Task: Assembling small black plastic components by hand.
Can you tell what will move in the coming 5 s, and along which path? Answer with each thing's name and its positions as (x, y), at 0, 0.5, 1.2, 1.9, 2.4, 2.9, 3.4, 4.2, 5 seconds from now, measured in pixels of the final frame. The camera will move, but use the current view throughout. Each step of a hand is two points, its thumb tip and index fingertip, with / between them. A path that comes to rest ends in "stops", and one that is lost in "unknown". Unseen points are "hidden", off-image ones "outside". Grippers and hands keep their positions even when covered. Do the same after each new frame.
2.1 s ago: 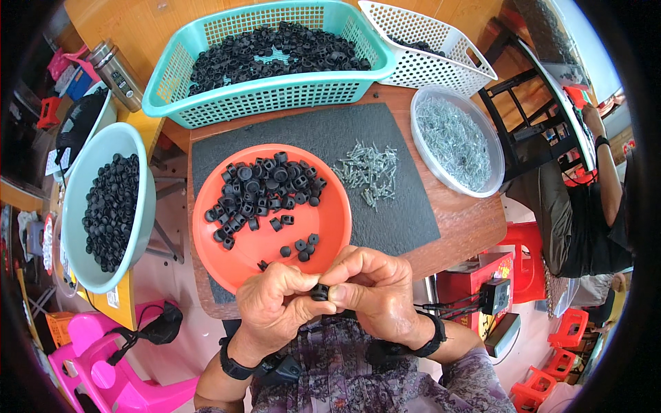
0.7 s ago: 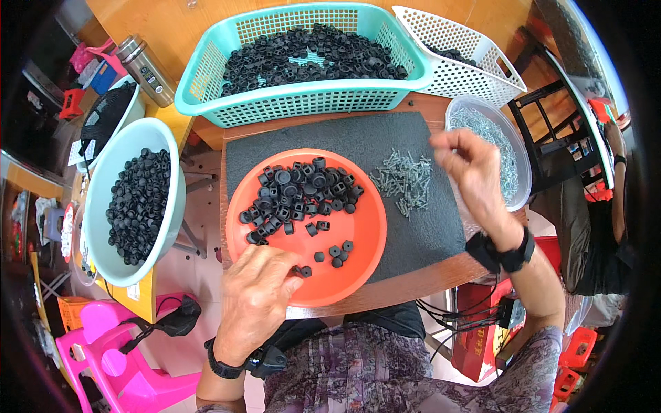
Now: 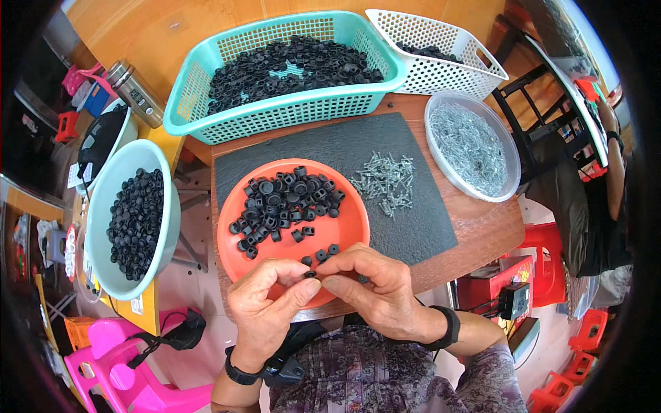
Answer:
small metal pin: hidden hidden hidden hidden hidden hidden hidden (368, 248) (303, 263)
left hand: (314, 284)/(302, 271) (313, 275)/(311, 263) (317, 278)/(315, 256) (302, 285)/(290, 268) (304, 283)/(293, 267) (306, 281)/(296, 267) (308, 284)/(298, 267) (298, 281)/(293, 265) (313, 292)/(300, 272)
right hand: (332, 283)/(328, 271) (331, 268)/(328, 258) (333, 261)/(333, 251) (366, 250)/(369, 241) (395, 218)/(402, 218) (397, 215)/(402, 215) (397, 225)/(396, 217) (382, 251)/(383, 245) (323, 286)/(323, 274)

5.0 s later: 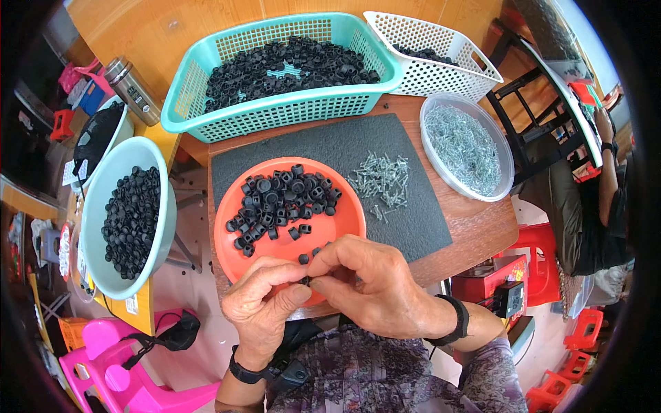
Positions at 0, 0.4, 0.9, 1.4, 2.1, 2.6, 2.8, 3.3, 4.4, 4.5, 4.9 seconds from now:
small black plastic wheel: (306, 281) (255, 266) (251, 270) (252, 270) (278, 278) (284, 282) (286, 285) (297, 285) (305, 285) stops
small metal pin: (301, 260) (265, 266) (260, 269) (261, 270) (289, 277) (295, 282) (298, 285) (306, 282) hidden hidden hidden
black plastic socket housing: (294, 233) (294, 233) (293, 239) (292, 245) (305, 274) (304, 280) (307, 279) (315, 280) stops
left hand: (311, 289)/(299, 270) (258, 273)/(250, 257) (247, 274)/(243, 259) (247, 273)/(244, 262) (279, 286)/(270, 270) (283, 290)/(274, 271) (285, 294)/(279, 274) (299, 294)/(285, 275) (312, 295)/(296, 277) stops
right hand: (322, 283)/(322, 270) (311, 248)/(312, 238) (301, 239)/(300, 231) (295, 254)/(296, 238) (311, 285)/(314, 267) (309, 289)/(309, 271) (311, 291)/(309, 269) (325, 289)/(319, 264) stops

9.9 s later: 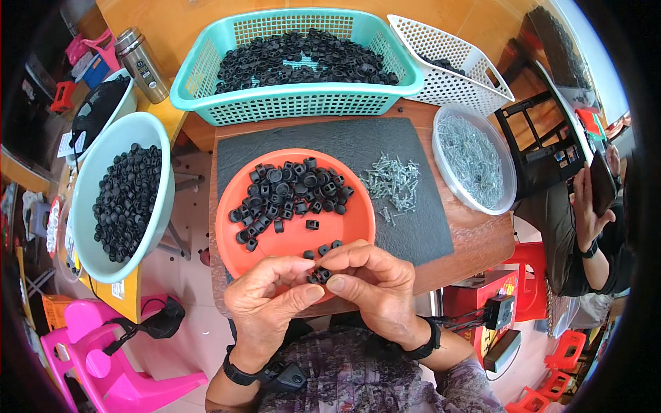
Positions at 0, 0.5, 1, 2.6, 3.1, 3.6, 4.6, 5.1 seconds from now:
small black plastic wheel: (312, 278) (314, 281) (313, 280) (318, 278) (329, 281) (328, 280) hidden hidden
left hand: (325, 288)/(306, 263) (322, 290)/(309, 261) (322, 290)/(309, 260) (325, 291)/(313, 268) (342, 292)/(320, 268) (341, 292)/(312, 272) (315, 329)/(296, 317) (275, 344)/(260, 337)
right hand: (331, 281)/(329, 266) (331, 283)/(328, 266) (330, 282)/(329, 269) (328, 279)/(329, 271) (341, 282)/(342, 275) (345, 282)/(347, 276) (401, 262)/(394, 257) (457, 109)/(456, 107)

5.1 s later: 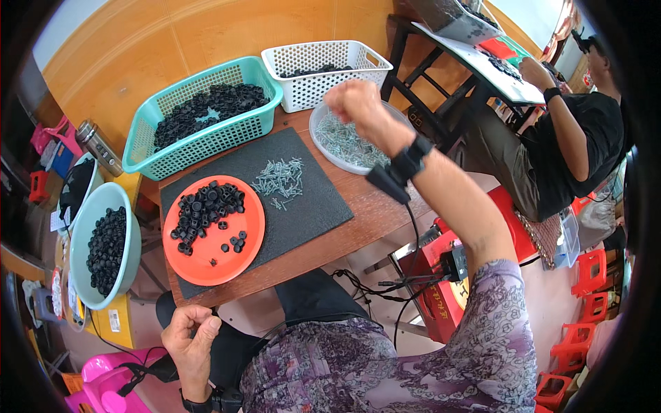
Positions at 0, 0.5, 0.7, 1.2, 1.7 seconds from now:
left hand: (214, 317)/(205, 315) (221, 307)/(212, 306) (237, 323)/(228, 317) (275, 316)/(274, 317) (290, 317)/(293, 312)
right hand: (329, 99)/(328, 99) (353, 84)/(354, 84) (357, 200)/(354, 204) (372, 285)/(363, 290) (361, 299)/(356, 297)

